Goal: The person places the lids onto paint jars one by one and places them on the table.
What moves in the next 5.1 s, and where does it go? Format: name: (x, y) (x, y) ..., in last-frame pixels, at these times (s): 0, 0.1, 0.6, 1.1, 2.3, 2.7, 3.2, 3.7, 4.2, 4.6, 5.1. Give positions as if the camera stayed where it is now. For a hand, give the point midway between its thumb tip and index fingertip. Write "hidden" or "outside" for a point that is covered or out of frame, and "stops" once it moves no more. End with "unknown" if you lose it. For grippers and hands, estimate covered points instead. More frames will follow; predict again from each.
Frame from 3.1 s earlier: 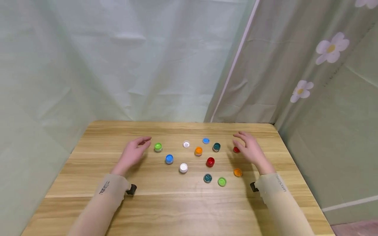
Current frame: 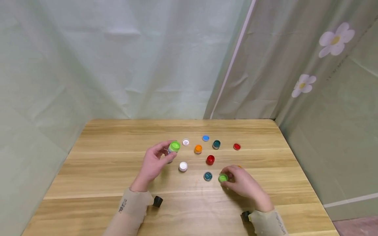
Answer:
light green paint jar: (174, 147) (175, 148) (182, 152) (185, 155) (184, 156) (184, 156) (185, 158) stops
light green lid: (223, 178) (224, 174) (208, 151) (192, 150) (191, 155) (190, 156) (192, 157) stops
left hand: (169, 149) (170, 149) (176, 153) (180, 156) (179, 156) (179, 155) (180, 159) (184, 162) (181, 158) stops
right hand: (215, 179) (215, 174) (199, 151) (182, 149) (183, 155) (183, 156) (184, 160) (189, 161) (184, 157) stops

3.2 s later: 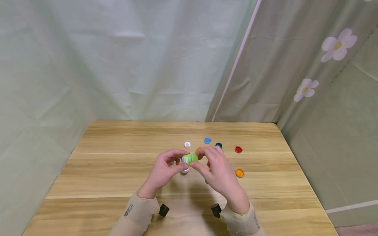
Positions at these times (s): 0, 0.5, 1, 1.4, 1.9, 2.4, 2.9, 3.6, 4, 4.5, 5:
right hand: (186, 162) (191, 163) (186, 159) (186, 160) (186, 162) (189, 166) (191, 157) (189, 164) (194, 167) (188, 162) (187, 164)

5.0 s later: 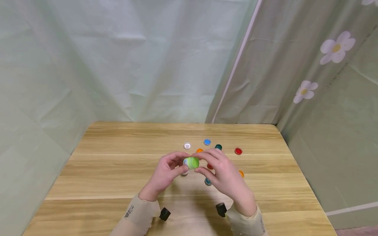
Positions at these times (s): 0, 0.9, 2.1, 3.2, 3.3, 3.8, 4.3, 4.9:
light green paint jar: (188, 163) (188, 162) (188, 163) (190, 165) (189, 165) (183, 160) (162, 154) (141, 153)
light green lid: (196, 163) (194, 162) (194, 163) (196, 163) (196, 162) (188, 158) (162, 151) (141, 151)
left hand: (184, 163) (183, 162) (184, 163) (186, 167) (185, 166) (178, 161) (156, 154) (136, 152)
right hand: (187, 165) (188, 161) (187, 165) (188, 167) (188, 166) (198, 156) (204, 152) (203, 153)

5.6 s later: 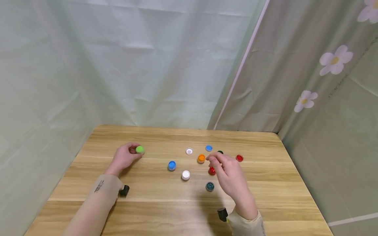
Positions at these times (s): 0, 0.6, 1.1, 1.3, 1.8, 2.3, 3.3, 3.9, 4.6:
blue paint jar: (172, 166) (172, 166) (172, 166) (172, 166) (172, 166) (172, 165) (172, 158) (173, 150) (175, 150)
left hand: (134, 150) (133, 149) (132, 148) (141, 151) (162, 162) (165, 164) (166, 160) (170, 150) (170, 152)
right hand: (202, 158) (203, 158) (209, 159) (214, 160) (222, 161) (230, 160) (225, 152) (205, 144) (201, 146)

